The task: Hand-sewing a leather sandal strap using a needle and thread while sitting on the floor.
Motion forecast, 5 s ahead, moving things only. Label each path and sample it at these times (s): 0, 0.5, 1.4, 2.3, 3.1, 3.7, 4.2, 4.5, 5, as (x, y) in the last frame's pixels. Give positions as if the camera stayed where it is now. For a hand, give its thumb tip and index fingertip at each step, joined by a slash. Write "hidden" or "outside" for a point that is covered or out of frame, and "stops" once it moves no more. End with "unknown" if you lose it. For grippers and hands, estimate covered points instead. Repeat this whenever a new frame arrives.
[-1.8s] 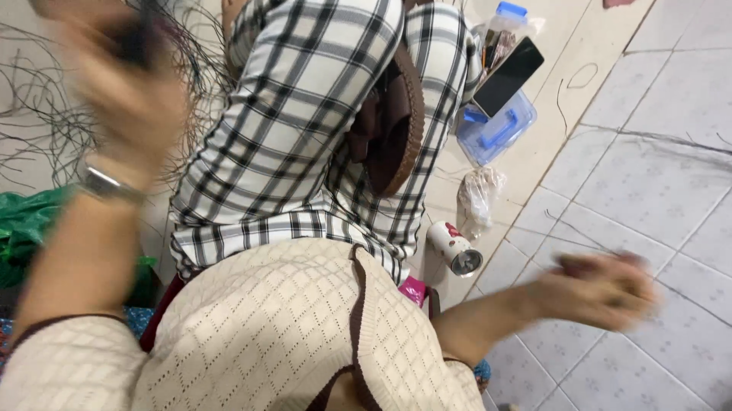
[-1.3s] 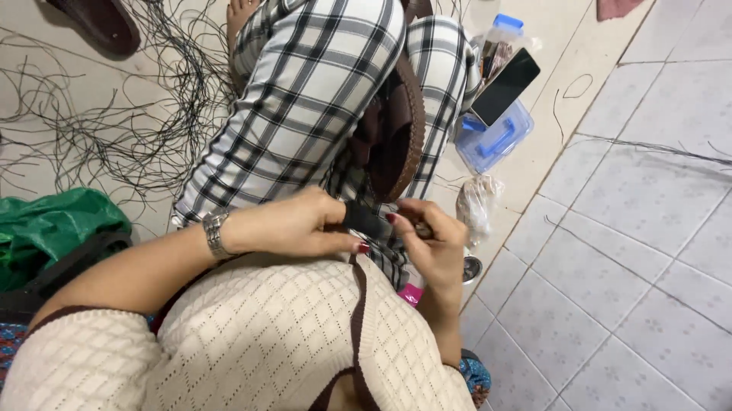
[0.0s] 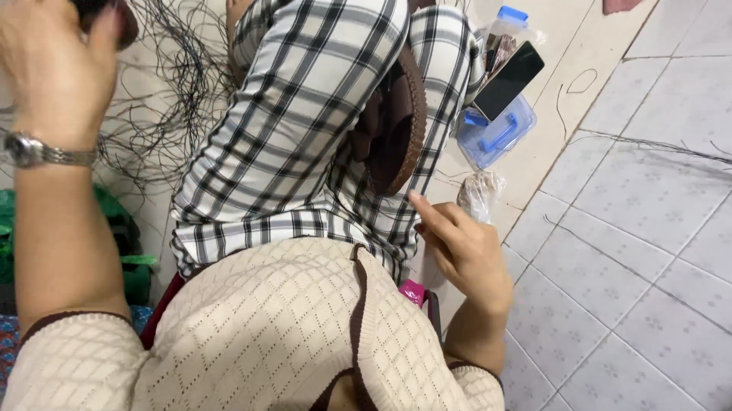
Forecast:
wooden-handled sewing awl: (435, 220) (430, 214) (430, 216) (412, 211) (437, 243) (434, 232) (627, 278) (439, 223) (419, 214)
black stitching thread: hidden hidden hidden (387, 201) (400, 220) (390, 212) (491, 215) (390, 215) (384, 192)
left hand: (116, 9)/(92, 43) (367, 200)/(399, 147) (380, 179)/(372, 170) (364, 220)/(375, 217) (376, 198)/(381, 183) (362, 196)/(366, 189) (155, 27)/(121, 52) (353, 225)/(337, 220) (378, 175)/(341, 180)
right hand: (423, 226)/(412, 194) (418, 214)/(400, 187) (421, 223)/(406, 193) (413, 209)/(404, 193) (406, 235)/(407, 231) (410, 229)/(403, 223) (661, 266)/(689, 268) (421, 213)/(436, 188) (391, 197)/(390, 205)

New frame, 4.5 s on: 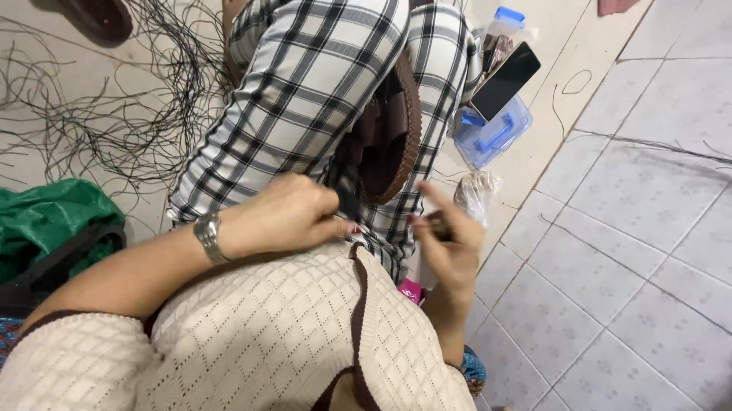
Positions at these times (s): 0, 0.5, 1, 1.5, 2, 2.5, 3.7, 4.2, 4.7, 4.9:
brown leather sandal: (389, 128) (389, 128) (389, 128) (389, 128) (389, 112) (390, 112) (384, 130) stops
wooden-handled sewing awl: (436, 225) (415, 217) (405, 285) (422, 213) (421, 213) (421, 211) (404, 217) (437, 255) (433, 239) (447, 248)
black stitching thread: (387, 217) (381, 194) hidden hidden hidden hidden (378, 201) (393, 226) (393, 223) (399, 226)
left hand: (350, 227)/(333, 222) (375, 177)/(337, 182) (337, 182)/(321, 167) (342, 180)/(306, 141) (381, 187)/(376, 164) (381, 189)/(374, 163) (353, 218)/(359, 203) (361, 210)/(373, 194) (373, 212)/(375, 194) (368, 208)/(367, 194)
right hand: (418, 215)/(432, 191) (388, 199)/(386, 207) (388, 283)/(365, 270) (415, 216)/(392, 189) (415, 221)/(398, 186) (419, 221)/(399, 192) (409, 216)/(395, 202) (410, 260)/(416, 234) (403, 242)/(406, 245) (420, 252)/(420, 257)

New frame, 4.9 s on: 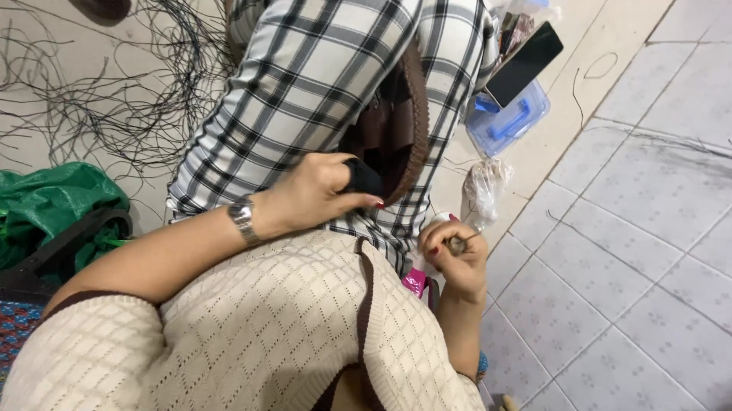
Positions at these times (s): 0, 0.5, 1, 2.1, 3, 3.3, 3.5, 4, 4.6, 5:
brown leather sandal: (393, 123) (393, 123) (393, 123) (393, 123) (393, 123) (393, 123) (393, 123) (402, 85) (396, 89) (408, 84)
wooden-handled sewing awl: (455, 244) (468, 234) hidden (417, 210) (433, 218) (439, 221) (430, 212) (427, 203) stops
black stitching thread: (406, 220) (427, 213) (367, 203) (383, 186) hidden hidden hidden hidden hidden hidden
left hand: (373, 201)/(373, 187) (357, 191)/(359, 184) (328, 177)/(344, 164) (376, 172)/(340, 176) (383, 201)/(351, 200) outside/(108, 28) (306, 118)/(258, 101) (388, 169)/(374, 160) (381, 177)/(376, 153) (381, 174)/(391, 137)
right hand: (426, 248)/(427, 253) (438, 233)/(441, 224) (403, 208)/(402, 205) (391, 193)/(390, 201) (381, 270)/(374, 256) (427, 219)/(416, 188) (416, 209)/(406, 182) (423, 215)/(410, 177) (421, 202)/(401, 178) (413, 200)/(403, 173)

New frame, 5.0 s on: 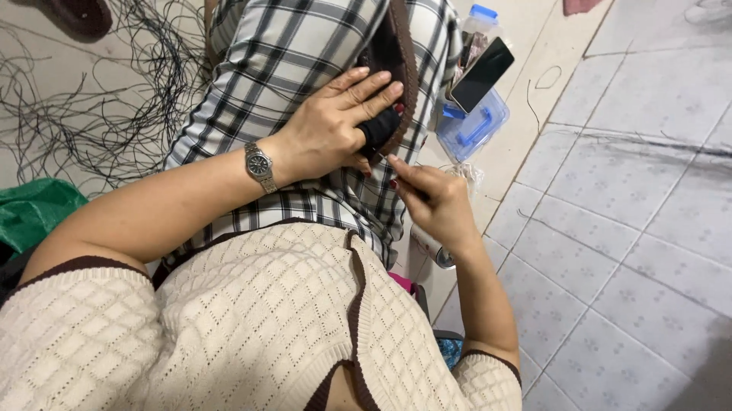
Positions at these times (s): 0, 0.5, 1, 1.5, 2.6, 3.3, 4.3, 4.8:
brown leather sandal: (391, 74) (385, 94) stops
wooden-handled sewing awl: (412, 183) (410, 196) (403, 190) (405, 191) (412, 193) (404, 191) (428, 219) (411, 220)
black stitching thread: hidden hidden (375, 178) (378, 179) (374, 170) (380, 183) (394, 198) (370, 193)
left hand: (368, 164)/(376, 128) (364, 196)/(356, 178) (354, 193)/(361, 180) (365, 188)/(367, 173) (354, 178)/(363, 163) (360, 190)/(370, 177) (377, 181)/(383, 161) (363, 174)/(355, 172)
right hand: (400, 186)/(391, 159) (406, 186)/(404, 172) (406, 188)/(396, 174) (407, 193)/(400, 179) (412, 195)/(399, 183) (404, 194)/(389, 181) (406, 217)/(407, 219) (396, 219)/(382, 205)

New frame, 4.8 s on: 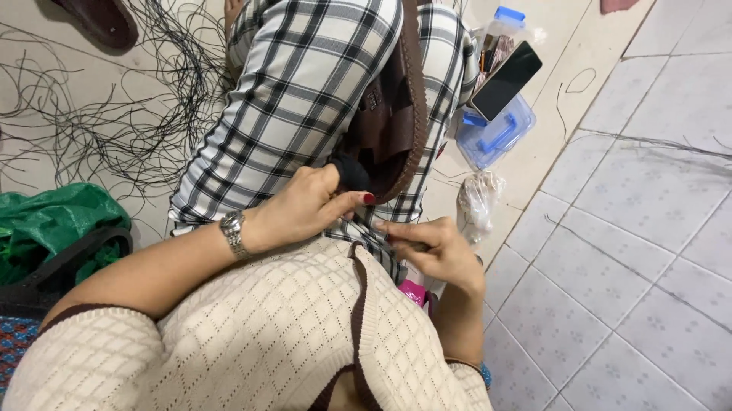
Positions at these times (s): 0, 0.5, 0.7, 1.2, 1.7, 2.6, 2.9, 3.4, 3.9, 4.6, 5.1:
wooden-handled sewing awl: (415, 243) (628, 285) (551, 242) (410, 223) (410, 244) (422, 218) (417, 214) (415, 215) (411, 220) (419, 219) (438, 252)
black stitching thread: (373, 215) (495, 224) (458, 217) (378, 202) (371, 216) hidden hidden hidden hidden (382, 200) (396, 223)
left hand: (365, 197)/(358, 194) (140, 30)/(122, 31) (291, 139)/(274, 106) (361, 187)/(333, 194) (364, 193)/(339, 187) (368, 201)/(392, 156) (380, 181)/(375, 159) (376, 190)/(366, 164) (382, 191)/(372, 168) (360, 213)/(366, 198) (375, 204)/(383, 188)
right hand: (399, 241)/(385, 226) (635, 256)/(640, 263) (542, 228)/(561, 215) (385, 205)/(382, 210) (375, 231)/(373, 229) (416, 224)/(396, 191) (411, 219)/(394, 189) (414, 219)/(395, 193) (405, 216)/(395, 193) (421, 221)/(402, 202) (406, 247)/(409, 243)

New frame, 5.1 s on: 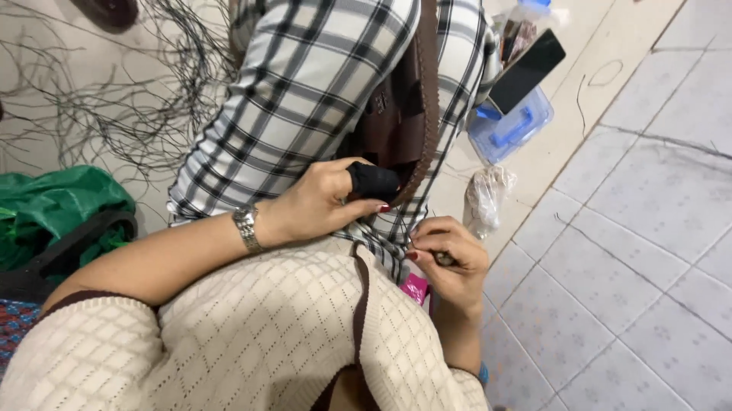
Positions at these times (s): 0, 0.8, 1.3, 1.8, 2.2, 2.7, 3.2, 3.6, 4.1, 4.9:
wooden-handled sewing awl: (441, 257) (399, 236) (425, 237) (451, 237) (418, 228) (412, 241) (432, 216) (428, 218) (427, 218) (406, 229)
black stitching thread: (399, 226) (374, 210) (408, 211) (394, 208) (383, 205) (372, 213) hidden hidden hidden hidden
left hand: (379, 206)/(387, 190) (366, 201)/(360, 200) (318, 158)/(281, 175) (348, 217)/(320, 214) (372, 185)/(337, 191) (372, 186)/(338, 181) (118, 37)/(101, 26) (372, 195)/(368, 161) (375, 192)/(371, 158) (363, 201)/(339, 188)
right hand: (408, 250)/(412, 246) (383, 227)/(375, 215) (464, 225)/(454, 229) (433, 214)/(440, 194) (390, 208)/(389, 213) (381, 222)/(378, 225) (418, 221)/(406, 195) (421, 223)/(403, 189) (420, 223)/(404, 191) (405, 226)/(386, 201)

